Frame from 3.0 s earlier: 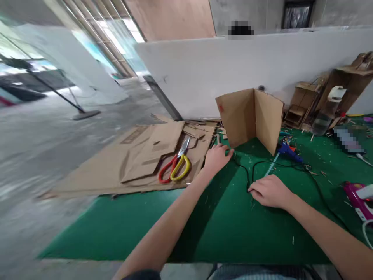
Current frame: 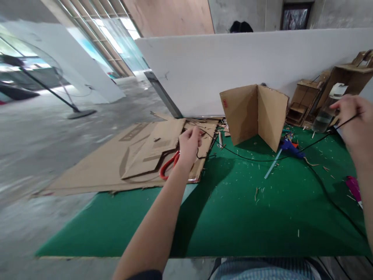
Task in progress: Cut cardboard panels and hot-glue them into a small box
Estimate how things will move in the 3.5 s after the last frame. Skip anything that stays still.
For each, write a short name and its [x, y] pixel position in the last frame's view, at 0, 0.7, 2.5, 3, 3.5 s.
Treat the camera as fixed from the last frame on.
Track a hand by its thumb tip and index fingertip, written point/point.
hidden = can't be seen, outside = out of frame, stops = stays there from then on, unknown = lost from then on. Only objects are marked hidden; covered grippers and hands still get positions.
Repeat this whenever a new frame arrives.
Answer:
thin black cord: [256, 160] [249, 102] hidden hidden [223, 116]
left hand: [198, 126]/[201, 133] [138, 71]/[146, 73] unknown
right hand: [347, 98]/[330, 105] [355, 31]/[358, 37] [271, 79]/[261, 50] [272, 105]/[266, 93] [272, 115]/[268, 102]

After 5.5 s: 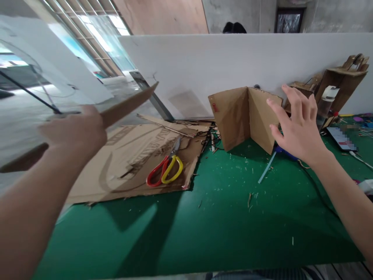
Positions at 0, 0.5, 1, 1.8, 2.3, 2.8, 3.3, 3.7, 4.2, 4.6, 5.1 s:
folded cardboard corner: [247, 115] [247, 115] [247, 115] [247, 115] [241, 119] stops
notched cardboard panel with barcode: [96, 122] [158, 158] [217, 191] [220, 190] [220, 190] [220, 190] [220, 190] [220, 190] [219, 191] [228, 194] [246, 198]
right hand: [276, 128]/[266, 100] [260, 178]/[259, 170] [278, 173]/[279, 166] [273, 146]/[270, 147] [271, 150]/[267, 151] [270, 151]/[266, 152] [272, 152]/[268, 154] [273, 153]/[270, 155] [256, 183]/[256, 170] [249, 176]/[254, 163] [260, 166]/[260, 157]

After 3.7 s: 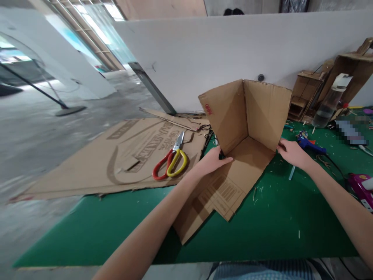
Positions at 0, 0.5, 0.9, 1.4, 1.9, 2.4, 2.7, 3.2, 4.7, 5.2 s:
thin black cord: [210, 134] [210, 134] [210, 134] [210, 134] [210, 134] [210, 134] [210, 134] [208, 131] [217, 138] [217, 138]
notched cardboard panel with barcode: [225, 184] [224, 183] [233, 187] [251, 190] stops
white pen: [215, 135] [215, 135] [215, 135] [215, 135] [215, 135] [215, 135] [215, 135] [204, 131] [159, 118] [266, 160]
left hand: [233, 157]/[230, 147] [233, 158]/[231, 145] [235, 156]/[233, 147] [240, 158]/[238, 156] [240, 157]/[239, 154] unknown
right hand: [278, 146]/[275, 148] [261, 176]/[261, 163] [254, 168]/[258, 156] [264, 159]/[264, 150] [266, 157]/[265, 150] [269, 154]/[267, 148] [269, 156]/[267, 150] [269, 156]/[267, 150] [264, 158]/[262, 149] [248, 157]/[243, 163]

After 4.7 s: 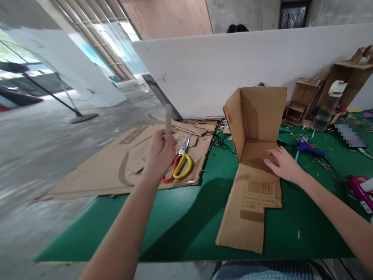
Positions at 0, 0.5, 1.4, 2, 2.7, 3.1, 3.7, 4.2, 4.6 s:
white pen: [168, 124] [265, 161] [247, 159] [258, 152] [253, 172] [252, 170] [189, 134] [216, 141] [216, 140]
left hand: [173, 135]/[176, 137] [244, 180]/[240, 166] [238, 181]/[239, 171] [230, 176]/[233, 170] [237, 179]/[240, 167] [236, 176]/[237, 178] [191, 148]/[186, 147] [222, 153]/[217, 155] [245, 183]/[231, 184]
right hand: [264, 161]/[262, 152] [248, 159]/[244, 165] [243, 163]/[242, 164] [250, 155]/[251, 155] [244, 175]/[247, 176] [241, 172]/[246, 173] [289, 149]/[286, 145] [294, 155]/[300, 153] [294, 156]/[297, 154]

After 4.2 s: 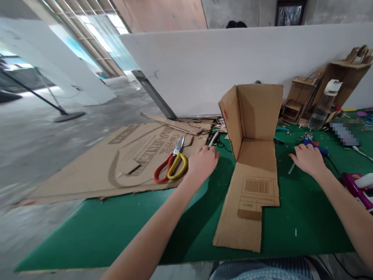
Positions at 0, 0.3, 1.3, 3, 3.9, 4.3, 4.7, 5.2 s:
notched cardboard panel with barcode: [250, 191] [250, 191] [246, 188] [231, 179] [239, 177] [211, 114] [213, 115] [240, 117]
red and yellow scissors: [175, 160] [175, 160] [181, 155] hidden [294, 148] [297, 146] [301, 150] [326, 137]
left hand: [218, 153]/[213, 154] [242, 182]/[229, 184] [198, 162]/[186, 157] [249, 199]/[262, 184] [235, 168]/[233, 164] [228, 146]/[218, 134] [241, 144]/[237, 135] [129, 120]/[182, 124]
right hand: [291, 154]/[297, 152] [291, 155]/[294, 153] [257, 186]/[258, 178] [247, 195]/[245, 179] unknown

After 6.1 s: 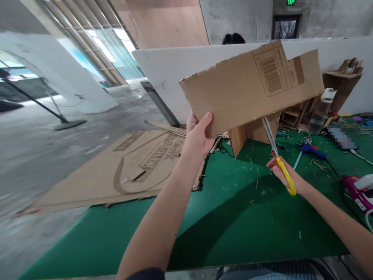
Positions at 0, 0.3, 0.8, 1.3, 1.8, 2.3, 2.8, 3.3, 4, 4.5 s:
notched cardboard panel with barcode: [251, 88] [266, 87] [267, 86] [269, 93] [268, 90] [271, 94] [273, 97] [271, 97] [273, 99] [279, 99]
left hand: [212, 112]/[207, 106] [223, 118]/[214, 107] [226, 121]/[213, 104] [232, 124]/[218, 106] [228, 122]/[215, 107] [231, 124]/[219, 109] [233, 125]/[222, 111] [236, 125]/[224, 109] [237, 126]/[223, 107] [240, 129]/[226, 109]

